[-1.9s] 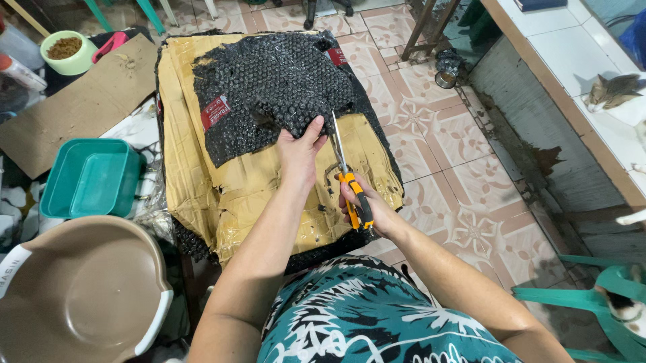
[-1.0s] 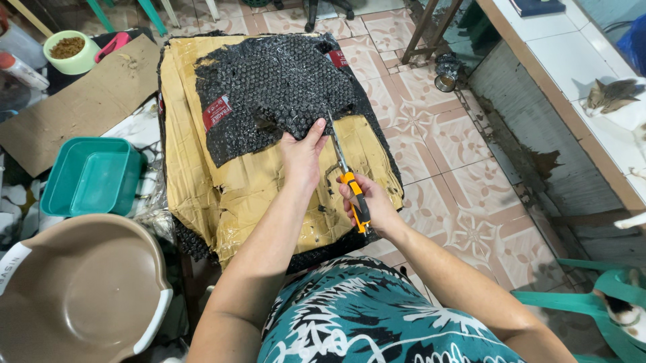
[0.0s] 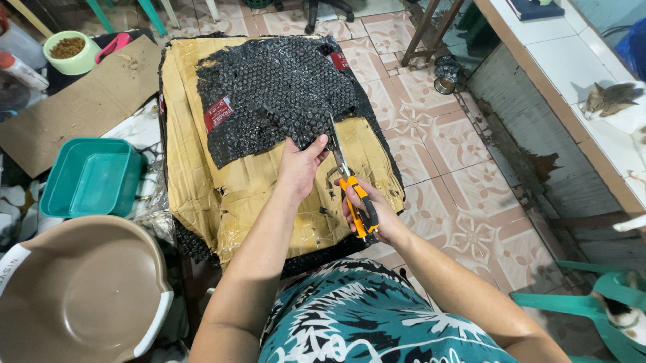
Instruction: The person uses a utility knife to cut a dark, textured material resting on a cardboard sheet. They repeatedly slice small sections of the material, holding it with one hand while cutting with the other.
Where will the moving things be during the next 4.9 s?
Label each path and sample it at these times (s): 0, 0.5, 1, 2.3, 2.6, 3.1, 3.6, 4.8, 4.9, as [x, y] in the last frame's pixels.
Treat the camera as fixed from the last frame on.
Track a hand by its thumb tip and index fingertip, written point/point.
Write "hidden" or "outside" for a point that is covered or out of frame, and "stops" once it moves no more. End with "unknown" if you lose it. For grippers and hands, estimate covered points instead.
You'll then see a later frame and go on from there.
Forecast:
orange and black scissors: [349, 184] [350, 183] [358, 183] [381, 184] [374, 180] [372, 178] [369, 180] [371, 189] [373, 188]
small black bubble wrap piece: [305, 123] [305, 127] [311, 135] [324, 144] [328, 146] [330, 142] [329, 146] [324, 149] [326, 153]
left hand: [323, 138]/[312, 128] [323, 143]/[313, 131] [268, 133]/[277, 129] [319, 130]/[316, 109] [321, 129]/[317, 108] [319, 128]/[315, 108] [322, 136]/[319, 117] [313, 128]/[313, 115] [312, 131]/[317, 115]
right hand: [349, 187]/[336, 184] [347, 188]/[337, 186] [354, 193]/[346, 183] [379, 196]/[368, 179] [374, 193]/[366, 176] [369, 187]/[362, 182] [366, 189]/[360, 185] [369, 204]/[363, 184] [371, 200]/[366, 178]

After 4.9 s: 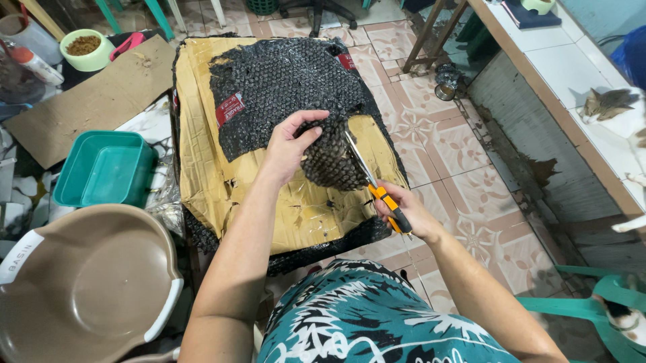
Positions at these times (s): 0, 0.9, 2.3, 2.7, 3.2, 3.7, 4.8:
small black bubble wrap piece: [332, 154] [336, 150] [333, 155] [333, 153] [335, 156] [337, 161] [329, 167]
left hand: [319, 133]/[324, 118] [334, 135]/[327, 113] [329, 140]/[324, 119] [331, 144]/[326, 122] [335, 150]/[333, 129] [341, 161]/[343, 140] [332, 165]/[337, 144]
right hand: [375, 202]/[371, 181] [370, 202]/[366, 184] [367, 201]/[357, 189] [367, 200]/[357, 190] [367, 199]/[359, 190] [368, 198]/[364, 197] [370, 200]/[358, 189]

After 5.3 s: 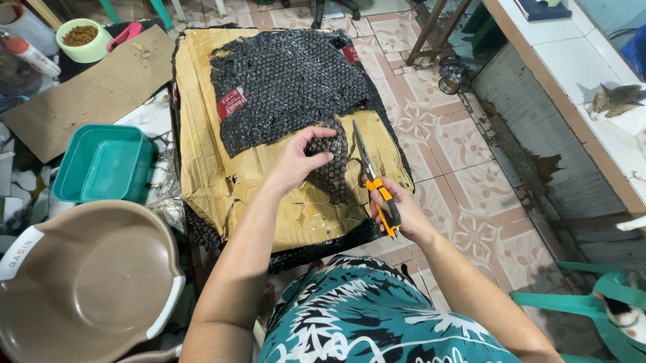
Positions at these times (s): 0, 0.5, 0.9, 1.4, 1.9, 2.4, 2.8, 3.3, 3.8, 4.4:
orange and black scissors: [373, 184] [375, 161] [377, 154] [376, 158] [374, 163] [366, 186] stops
small black bubble wrap piece: [328, 159] [336, 151] [345, 158] [345, 170] [332, 148] [326, 134] [328, 132] [330, 133] [335, 137] [335, 141]
left hand: [332, 158]/[335, 136] [332, 142]/[327, 128] [341, 165]/[304, 129] [334, 161]/[345, 158] [331, 145]/[331, 139] [333, 137]/[324, 115] [334, 138]/[327, 116] [334, 139]/[327, 117] [338, 144]/[332, 120] [338, 148]/[332, 122]
right hand: [373, 191]/[365, 183] [361, 182]/[371, 152] [360, 166]/[368, 144] [360, 169]/[368, 147] [369, 170]/[366, 159] [364, 194]/[354, 186] [366, 188]/[354, 183] [362, 193]/[356, 187] [367, 188]/[357, 183] [367, 189]/[356, 186]

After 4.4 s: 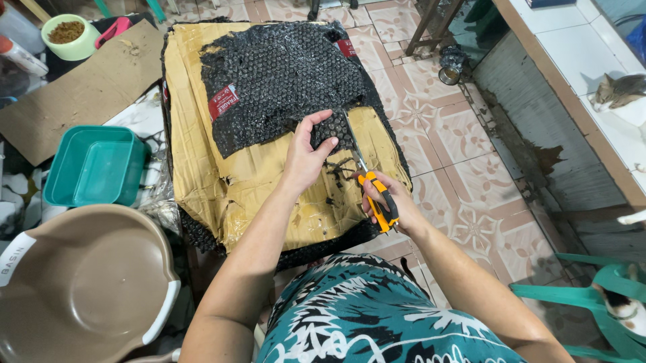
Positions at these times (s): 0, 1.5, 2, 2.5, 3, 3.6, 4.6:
orange and black scissors: [367, 177] [385, 152] [379, 160] [376, 185] [371, 179] stops
small black bubble wrap piece: [333, 133] [349, 160] [339, 151] [327, 145] [332, 147] [332, 148] [323, 130]
left hand: [336, 140]/[329, 113] [349, 152]/[347, 138] [331, 138]/[337, 123] [323, 129]/[319, 106] [329, 136]/[326, 116] [333, 141]/[330, 121] [320, 137]/[293, 100]
right hand: [366, 182]/[355, 178] [366, 168]/[375, 141] [373, 175]/[371, 154] [381, 195]/[364, 184] [374, 186]/[361, 178] stops

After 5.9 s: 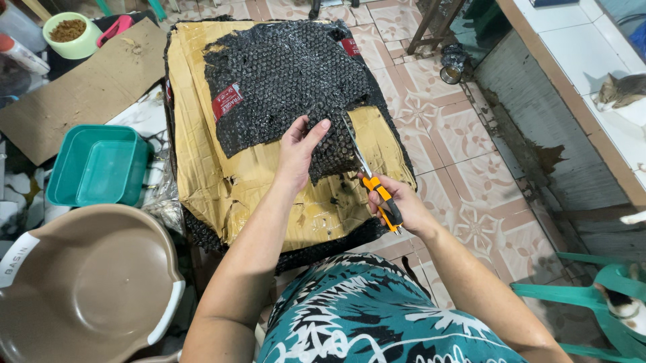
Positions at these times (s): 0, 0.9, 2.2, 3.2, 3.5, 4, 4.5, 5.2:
orange and black scissors: [370, 183] [369, 181] [368, 184] [367, 163] [363, 171] [370, 142] [386, 131] [364, 179]
small black bubble wrap piece: [331, 146] [332, 147] [330, 155] [326, 168] [310, 164] [334, 155] [345, 155] [313, 122]
left hand: [325, 123]/[323, 117] [336, 133]/[333, 122] [336, 143]/[334, 130] [322, 131]/[327, 132] [304, 127]/[308, 122] [321, 123]/[332, 131] [349, 167]/[347, 159] [323, 124]/[319, 119]
right hand: [369, 193]/[359, 177] [367, 192]/[358, 176] [368, 192]/[356, 179] [382, 157]/[355, 161] [389, 160]/[347, 173] [349, 161]/[358, 133] [366, 137]/[376, 118] [367, 186]/[353, 176]

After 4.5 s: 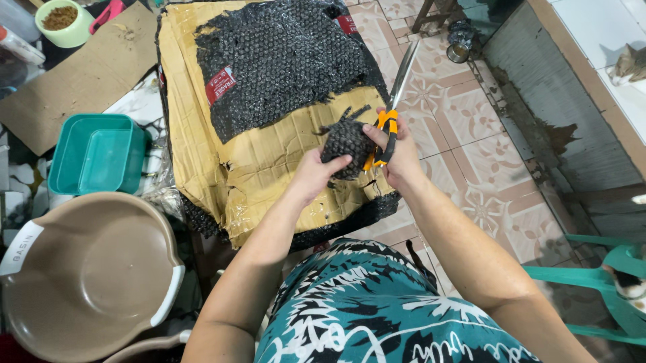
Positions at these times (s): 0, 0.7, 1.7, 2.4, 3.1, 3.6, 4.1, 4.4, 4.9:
orange and black scissors: [388, 121] [365, 171] [367, 169] [364, 171] [362, 174] [360, 176] [363, 175] stops
small black bubble wrap piece: [346, 146] [313, 112] [314, 113] [314, 115] [309, 115] [307, 114] [310, 117] [318, 120] [321, 124]
left hand: [350, 158]/[348, 151] [322, 115]/[318, 109] [328, 119]/[325, 113] [328, 129]/[321, 117] [320, 126]/[312, 115] [317, 124]/[310, 113] [320, 131]/[315, 116] [327, 137]/[323, 123] [329, 142]/[324, 128]
right hand: [368, 127]/[378, 108] [368, 178]/[354, 168] [367, 175]/[354, 167] [360, 180]/[351, 169] [362, 178]/[348, 170] [355, 186]/[347, 174] [363, 183]/[349, 170] [363, 178]/[351, 166] [358, 182]/[350, 165]

